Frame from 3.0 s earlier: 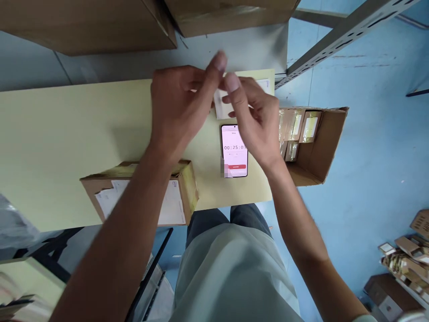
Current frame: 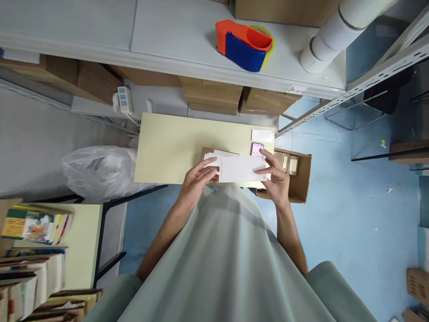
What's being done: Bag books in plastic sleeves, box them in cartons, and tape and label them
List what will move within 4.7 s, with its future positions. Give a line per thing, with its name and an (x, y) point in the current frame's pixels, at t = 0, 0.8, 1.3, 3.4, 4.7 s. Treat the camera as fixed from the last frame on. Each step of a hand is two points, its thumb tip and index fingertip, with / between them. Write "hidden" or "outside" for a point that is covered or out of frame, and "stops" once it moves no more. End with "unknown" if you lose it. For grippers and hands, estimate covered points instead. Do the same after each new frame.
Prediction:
white shipping label: (241, 169) (219, 170) (202, 185) (174, 182) (223, 167)
left hand: (219, 170)/(220, 163) (194, 188)/(193, 193) (188, 195)/(186, 200) unknown
right hand: (253, 173)/(253, 175) (232, 178)/(233, 177) (213, 186)/(211, 189) (182, 188)/(189, 192) (241, 173)/(241, 174)

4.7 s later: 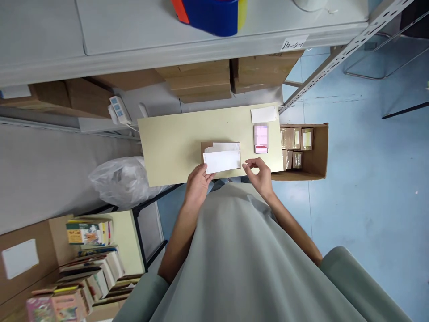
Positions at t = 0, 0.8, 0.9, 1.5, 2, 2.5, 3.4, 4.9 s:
white shipping label: (222, 161) (222, 165) (223, 168) (223, 158) (225, 157) (225, 157) (226, 157) (230, 156)
left hand: (207, 164)/(207, 166) (208, 167)/(208, 170) (210, 169)/(209, 172) (210, 155)/(210, 157) (211, 154)/(211, 156) (210, 155)/(211, 156) (211, 158)/(211, 158) (211, 162)/(208, 157)
right hand: (242, 164)/(243, 165) (236, 169)/(239, 173) (236, 170)/(239, 174) (234, 156)/(237, 162) (235, 158)/(236, 161) (233, 152)/(234, 156) (216, 160)/(218, 159) (211, 153)/(213, 158)

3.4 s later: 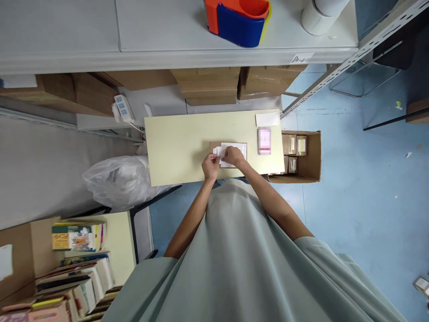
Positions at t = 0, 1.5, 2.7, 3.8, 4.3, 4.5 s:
small taped cardboard carton: (229, 155) (228, 155) (227, 166) (274, 187) (305, 187) (306, 177)
left hand: (218, 157)/(218, 156) (218, 161)/(214, 156) (207, 166)/(207, 166) (260, 188)/(259, 182) (301, 184)/(301, 178) (306, 176)/(305, 169)
right hand: (223, 159)/(225, 158) (218, 152)/(220, 157) unknown

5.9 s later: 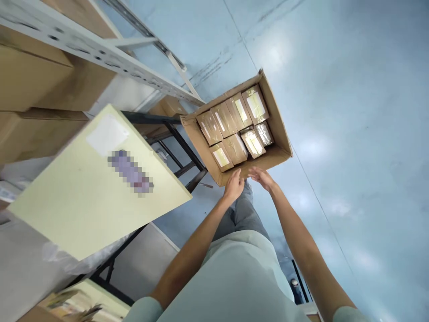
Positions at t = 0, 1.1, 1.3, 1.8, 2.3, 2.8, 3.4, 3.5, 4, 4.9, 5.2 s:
left hand: (242, 178)/(243, 168) outside outside outside outside outside outside outside outside outside outside
right hand: (252, 168)/(251, 167) outside outside outside outside outside outside outside outside outside outside

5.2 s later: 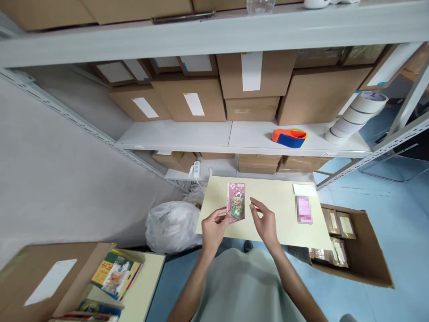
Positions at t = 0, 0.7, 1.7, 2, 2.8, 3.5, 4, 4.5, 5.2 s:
small pink illustrated book: (236, 202) (246, 203) (245, 202) (239, 207) (230, 220) (232, 214) (231, 208) (239, 204) (224, 219)
left hand: (233, 212)/(231, 211) (235, 206)/(238, 204) (250, 223)/(250, 211) (232, 214)/(228, 207) (211, 225)/(210, 228) (217, 225)/(216, 218) (210, 210)/(215, 223) (238, 224)/(246, 219) unknown
right hand: (248, 205)/(246, 200) (259, 200)/(251, 199) (252, 209)/(245, 211) (251, 208)/(246, 209) (246, 219)/(243, 221) (242, 218)/(241, 211) (247, 205)/(246, 217) (231, 215)/(233, 209) (225, 217)/(228, 218)

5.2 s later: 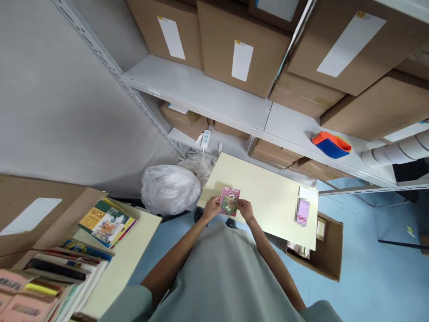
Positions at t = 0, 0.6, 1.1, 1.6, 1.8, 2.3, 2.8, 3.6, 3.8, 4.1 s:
small pink illustrated book: (229, 200) (220, 172) stops
translucent plastic sleeve: hidden hidden hidden hidden hidden hidden (173, 190) (156, 171) (174, 170) (199, 179)
right hand: (233, 200)/(236, 202) (227, 187)/(228, 187) (206, 206)/(210, 208) (199, 206)/(205, 207) (192, 198)/(197, 198) (185, 200)/(188, 201) (193, 204)/(196, 205) (167, 166)/(167, 165) (179, 163)/(184, 162) (216, 173)/(223, 178)

